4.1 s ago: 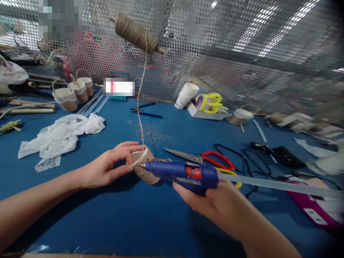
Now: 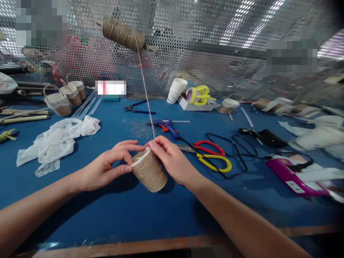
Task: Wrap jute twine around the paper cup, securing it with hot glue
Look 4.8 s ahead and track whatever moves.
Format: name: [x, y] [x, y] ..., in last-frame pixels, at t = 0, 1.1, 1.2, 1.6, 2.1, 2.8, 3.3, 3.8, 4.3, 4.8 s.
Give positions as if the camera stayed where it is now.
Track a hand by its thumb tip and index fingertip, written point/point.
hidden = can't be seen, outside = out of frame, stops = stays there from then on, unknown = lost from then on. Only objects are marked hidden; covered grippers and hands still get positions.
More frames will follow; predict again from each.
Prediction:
twine-wrapped paper cup: [149, 171] [144, 170] [145, 170] [144, 175] [144, 172] [146, 172] [145, 174] [148, 230] [146, 173] [145, 165]
blue hot glue gun: [167, 126] [167, 126] [167, 126] [167, 126] [167, 126] [167, 126] [167, 126] [167, 126] [164, 125] [175, 116]
jute twine strand: [147, 97] [140, 99] [140, 99] [138, 100] [138, 101] [134, 100] [136, 92] [142, 111] [133, 102] [133, 102]
spool of jute twine: [124, 35] [124, 35] [124, 35] [124, 35] [124, 35] [124, 35] [120, 31] [123, 27] [121, 38] [121, 38]
left hand: [131, 167]/[130, 173] [139, 170]/[131, 173] [139, 171]/[131, 173] [141, 169]/[136, 169] [141, 167]/[136, 168] [138, 164]/[134, 168] [136, 164]/[132, 169] [145, 211]/[141, 211] [139, 164]/[132, 169] [135, 161]/[131, 166]
right hand: [150, 141]/[149, 150] [143, 147]/[146, 151] [143, 148]/[146, 152] [141, 149]/[144, 155] [141, 152]/[144, 155] [142, 118]/[138, 127] [142, 104]/[134, 102] [159, 184]/[158, 200] [163, 123]/[163, 121] [171, 128]/[171, 126]

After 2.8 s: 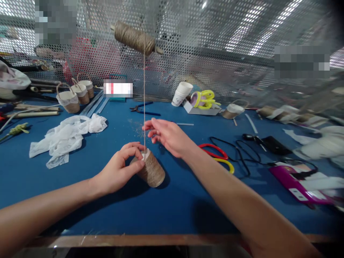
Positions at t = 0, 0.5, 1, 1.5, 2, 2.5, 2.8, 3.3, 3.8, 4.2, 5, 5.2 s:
twine-wrapped paper cup: [152, 170] [150, 171] [154, 223] [152, 171] [151, 163] [148, 156] stops
blue hot glue gun: [172, 127] [172, 127] [172, 127] [169, 127] [181, 117] [186, 152] [184, 155] [181, 162] [184, 159] [186, 156] [189, 152] [189, 152]
jute twine strand: [145, 100] [146, 93] [151, 111] [143, 102] stops
spool of jute twine: [135, 39] [134, 36] [143, 35] [134, 42] stops
left hand: [144, 162]/[141, 165] [142, 161]/[138, 166] [151, 205]/[147, 204] [145, 162]/[138, 166] [142, 158]/[137, 163] [139, 153]/[135, 158] [139, 152]/[135, 158] [141, 153]/[136, 159] [140, 153]/[137, 159] [139, 153]/[139, 158] [138, 154]/[136, 159] [138, 155]/[136, 159]
right hand: [149, 118]/[145, 126] [149, 105]/[143, 102] [163, 183]/[161, 198] [167, 124]/[168, 123] [176, 129]/[176, 128] [174, 161]/[184, 171] [174, 164]/[172, 168] [172, 168]/[174, 169] [173, 169]/[176, 171] [175, 164]/[180, 170] unknown

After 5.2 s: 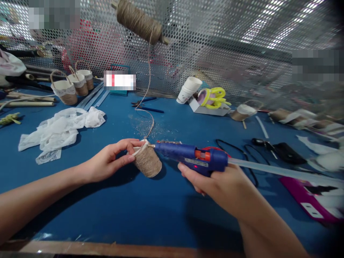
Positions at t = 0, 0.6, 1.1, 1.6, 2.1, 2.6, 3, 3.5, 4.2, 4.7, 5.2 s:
blue hot glue gun: [195, 157] [193, 157] [189, 166] [189, 165] [190, 155] [191, 159] [185, 168] [189, 153] [190, 131] [177, 120] [178, 123]
left hand: [135, 156]/[132, 161] [134, 156]/[132, 161] [137, 156]/[135, 161] [135, 156]/[133, 161] [135, 156]/[132, 161] [136, 156]/[132, 161] [136, 155]/[133, 160] [135, 155]/[132, 160] [134, 155]/[130, 160] [134, 156]/[131, 161] [135, 163]/[133, 168]
right hand: [184, 171]/[180, 175] [180, 168]/[190, 181] [176, 175]/[180, 180] [177, 174]/[182, 183] [178, 162]/[191, 179] [184, 169]/[179, 173] [174, 176]/[176, 180] [176, 160]/[189, 174] [182, 137]/[185, 139] [176, 120]/[177, 120] [151, 121]/[136, 142]

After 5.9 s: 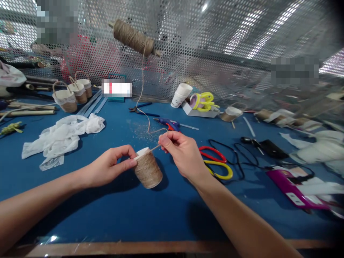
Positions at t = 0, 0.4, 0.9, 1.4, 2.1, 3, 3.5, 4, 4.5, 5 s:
twine-wrapped paper cup: [148, 168] [147, 169] [148, 173] [150, 176] [147, 172] [148, 175] [147, 179] [147, 168] [146, 163] [144, 157]
blue hot glue gun: [171, 125] [171, 125] [171, 125] [171, 125] [171, 125] [171, 125] [171, 125] [172, 126] [187, 112] [189, 148]
jute twine strand: [138, 104] [149, 102] [151, 104] [153, 105] [149, 106] [150, 106] [148, 105] [147, 101] stops
left hand: [137, 160]/[134, 166] [137, 159]/[133, 164] [138, 162]/[134, 168] [138, 165]/[135, 171] [145, 176]/[140, 168] [147, 172]/[141, 171] [142, 167]/[140, 171] [141, 164]/[135, 166] [138, 157]/[132, 159] [135, 155]/[133, 159]
right hand: [159, 134]/[160, 144] [159, 136]/[161, 146] [156, 139]/[159, 150] [151, 144]/[151, 153] [150, 148]/[152, 153] [145, 152]/[149, 158] [140, 158]/[146, 165] [170, 129]/[172, 130] [182, 123]/[182, 122] [178, 161]/[181, 167]

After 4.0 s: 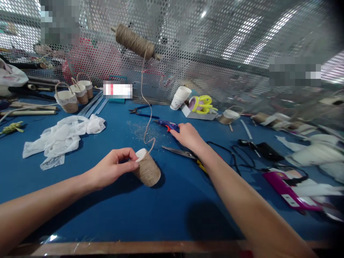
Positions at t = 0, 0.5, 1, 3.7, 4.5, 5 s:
twine-wrapped paper cup: [147, 168] [146, 163] [144, 157] stops
blue hot glue gun: [171, 128] [186, 114] [188, 149] [185, 155] [184, 159] [183, 162]
left hand: [141, 164]/[135, 166] [138, 157]/[132, 159] [136, 155]/[133, 159] [135, 156]/[132, 160] stops
right hand: [169, 131]/[171, 131] [181, 125]/[181, 124] [177, 162]/[180, 167] [178, 166]/[173, 173] unknown

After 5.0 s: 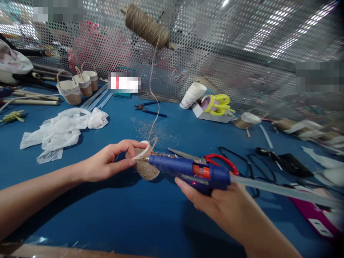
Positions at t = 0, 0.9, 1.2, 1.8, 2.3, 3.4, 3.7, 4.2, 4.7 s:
blue hot glue gun: [193, 172] [195, 156] [197, 156] [200, 159] [202, 160] [203, 162] [203, 165] [199, 171] [190, 176]
right hand: [181, 180]/[188, 192] [181, 164]/[189, 174] [181, 166]/[192, 177] [182, 167]/[197, 182] [184, 170]/[209, 194] [184, 171]/[207, 193] [185, 175]/[202, 193] [182, 180]/[196, 200] [177, 185]/[180, 196]

